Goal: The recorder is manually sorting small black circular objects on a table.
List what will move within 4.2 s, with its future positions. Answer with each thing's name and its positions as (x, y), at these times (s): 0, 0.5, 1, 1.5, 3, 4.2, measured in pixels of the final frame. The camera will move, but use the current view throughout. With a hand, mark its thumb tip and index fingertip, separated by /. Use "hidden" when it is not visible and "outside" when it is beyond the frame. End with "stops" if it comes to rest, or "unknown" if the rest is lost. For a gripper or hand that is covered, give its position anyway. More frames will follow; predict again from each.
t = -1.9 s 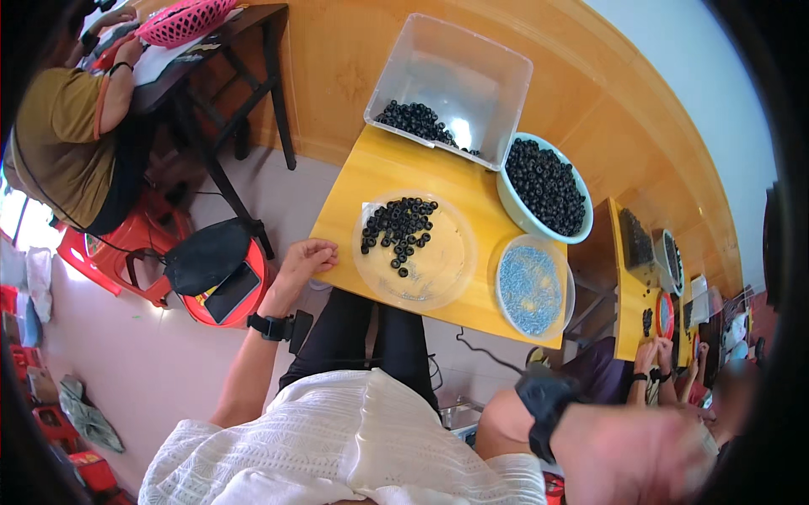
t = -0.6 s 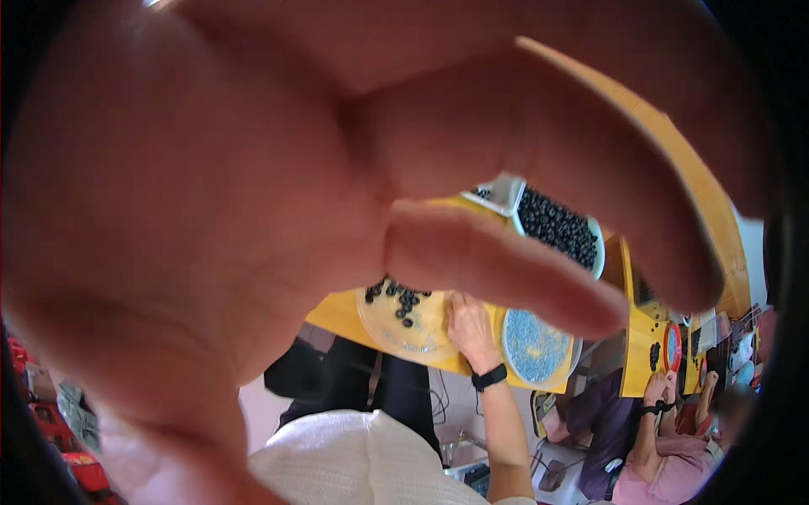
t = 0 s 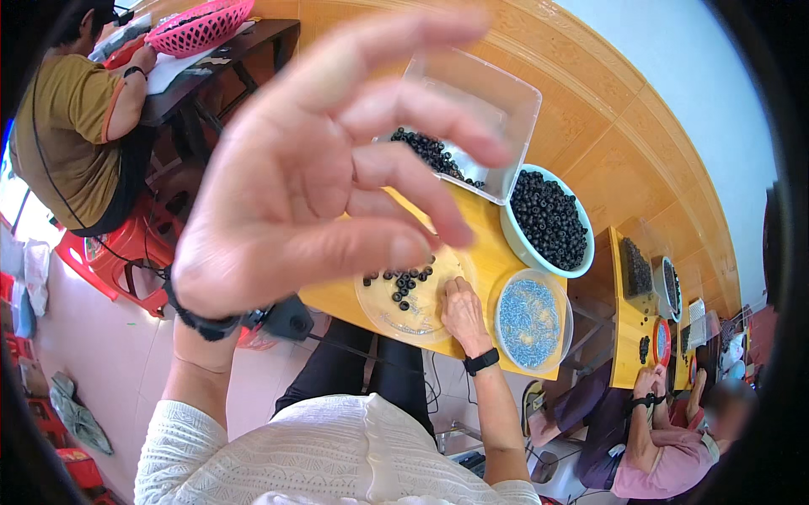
small black ring: (403, 306) (403, 306) (408, 309) (401, 300) (336, 283) (394, 291)
small black ring: hidden hidden hidden hidden (404, 268) (434, 282)
left hand: (430, 237)/(426, 56) (383, 291)/(387, 281) (401, 310)/(406, 302) (401, 310)/(404, 296) (342, 284)/(350, 274) (385, 285)/(395, 275)
right hand: (450, 298)/(450, 292) (449, 295)/(448, 292) (449, 301)/(449, 297) (437, 310)/(439, 301) (407, 272)/(405, 267) (441, 283)/(433, 275)

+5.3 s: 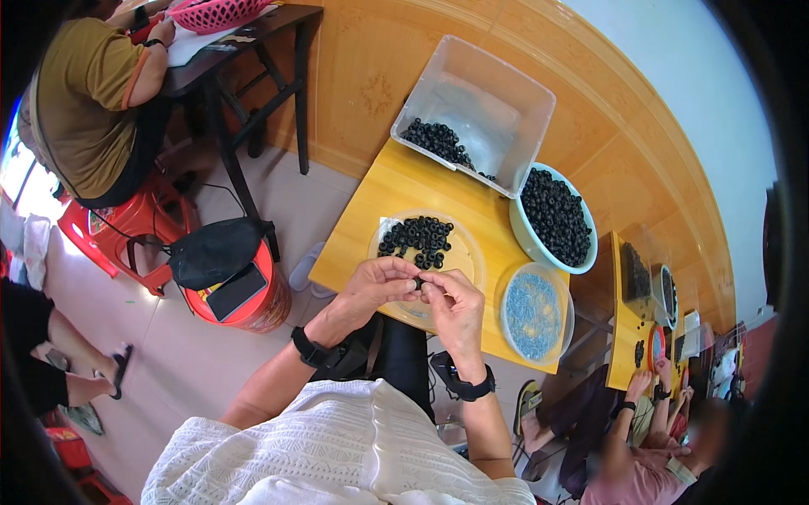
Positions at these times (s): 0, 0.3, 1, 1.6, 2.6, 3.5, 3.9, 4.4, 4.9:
left hand: (412, 283)/(417, 274) (410, 283)/(416, 274) (406, 287)/(411, 276) (409, 285)/(412, 276) (406, 288)/(408, 279) (408, 278)/(407, 272) (412, 272)/(419, 268) (425, 290)/(429, 294) (417, 271)/(419, 266)
right hand: (430, 286)/(426, 275) (437, 285)/(435, 273) (424, 286)/(421, 280) (425, 281)/(426, 281) (422, 286)/(423, 287) (414, 287)/(419, 274) (421, 285)/(433, 273) (429, 300)/(436, 294) (550, 234)/(560, 221)

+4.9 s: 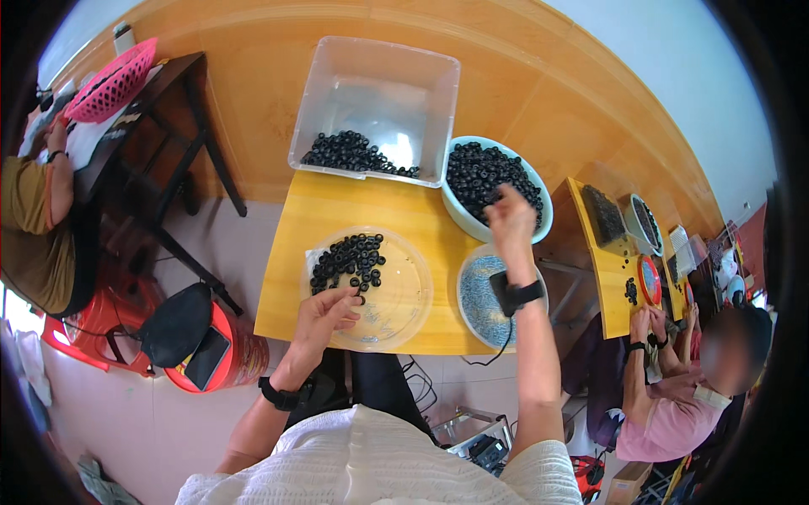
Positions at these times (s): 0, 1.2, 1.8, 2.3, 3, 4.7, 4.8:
left hand: (350, 299)/(355, 291) (321, 314)/(328, 310) (333, 316)/(339, 311) (358, 308)/(360, 299) (361, 318)/(366, 322) (351, 333)/(350, 318) (352, 333)/(351, 318)
right hand: (489, 212)/(496, 195) (391, 294)/(382, 287) (381, 304)/(377, 289) (375, 305)/(375, 290) (368, 329)/(365, 316) (374, 330)/(372, 323) (374, 330)/(372, 323)

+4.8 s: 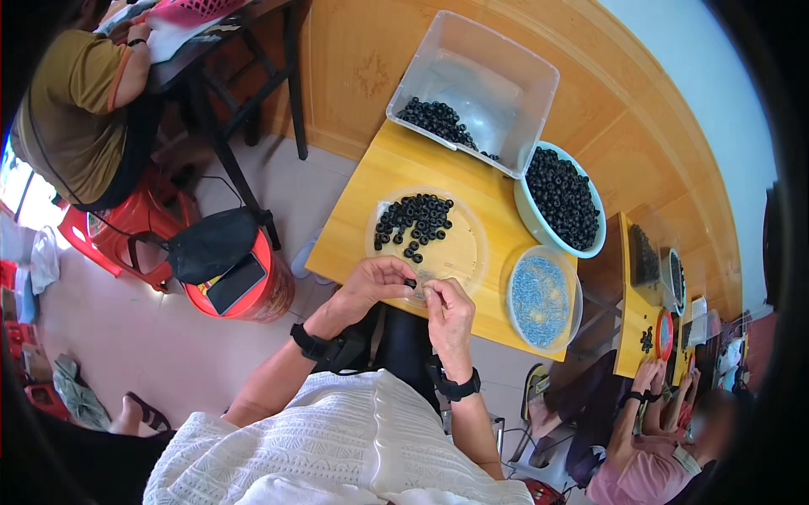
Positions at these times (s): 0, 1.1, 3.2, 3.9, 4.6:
left hand: (409, 290)/(412, 275) (409, 288)/(414, 280) (408, 272)/(412, 267) (407, 277)/(415, 265) (412, 284)/(415, 269)
right hand: (429, 293)/(429, 285) (424, 289)/(426, 285) (420, 277)/(421, 262) (430, 278)/(427, 268) (429, 280)/(426, 270)

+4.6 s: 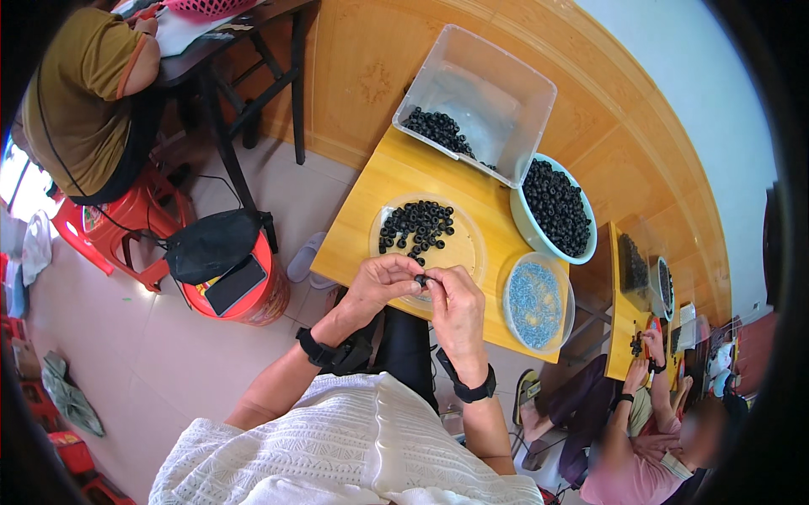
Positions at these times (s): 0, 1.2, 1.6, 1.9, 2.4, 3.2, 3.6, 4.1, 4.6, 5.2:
small black ring: (421, 280) (425, 275) (426, 280) (435, 284) (436, 296) hidden hidden hidden hidden hidden
left hand: (417, 286)/(421, 272) (420, 279)/(420, 272) (418, 279)/(419, 271) (426, 284)/(432, 294) (429, 292)/(431, 307) (415, 315)/(424, 303) (413, 314)/(421, 306) (406, 287)/(413, 285) (419, 284)/(425, 282) (417, 289)/(422, 293)
right hand: (435, 281)/(433, 273) (434, 285)/(435, 281) (421, 285)/(431, 277) (434, 288)/(443, 285) (436, 298)/(443, 294) (472, 282)/(487, 266) (474, 295)/(479, 280) (449, 285)/(449, 280) (431, 289)/(437, 284) (423, 302)/(427, 286)

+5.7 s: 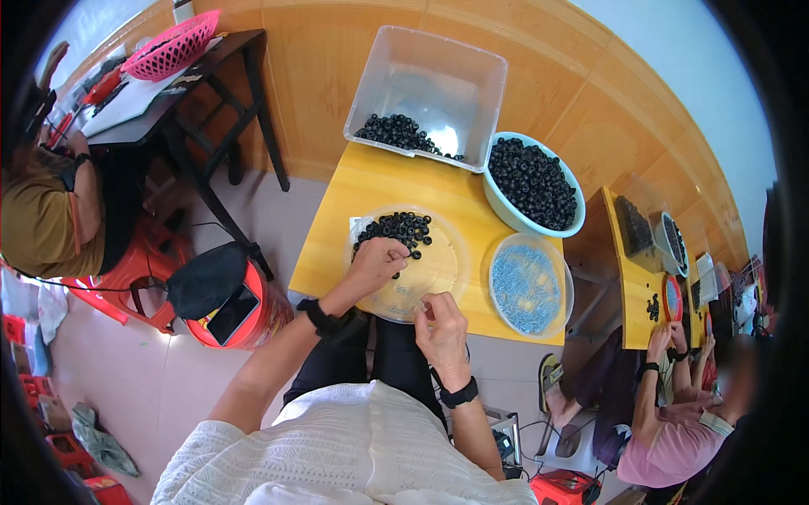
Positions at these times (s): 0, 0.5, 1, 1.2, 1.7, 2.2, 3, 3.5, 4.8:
small black ring: hidden hidden hidden hidden (386, 292) (395, 301) (370, 282) (364, 283) (387, 292)
left hand: (403, 265)/(405, 256) (411, 258)/(419, 254) (415, 261)/(417, 255) (419, 263)/(418, 255) (381, 289)/(386, 283) (391, 303)/(395, 292) (361, 281)/(368, 275) (355, 283)/(361, 275) (379, 293)/(383, 282)
right hand: (421, 310)/(426, 302) (424, 310)/(428, 303) (424, 307)/(427, 302) (426, 305)/(430, 301) (430, 306)/(430, 297) (404, 307)/(405, 300) (435, 245)/(430, 240) (428, 248)/(424, 241) (398, 292)/(394, 286)

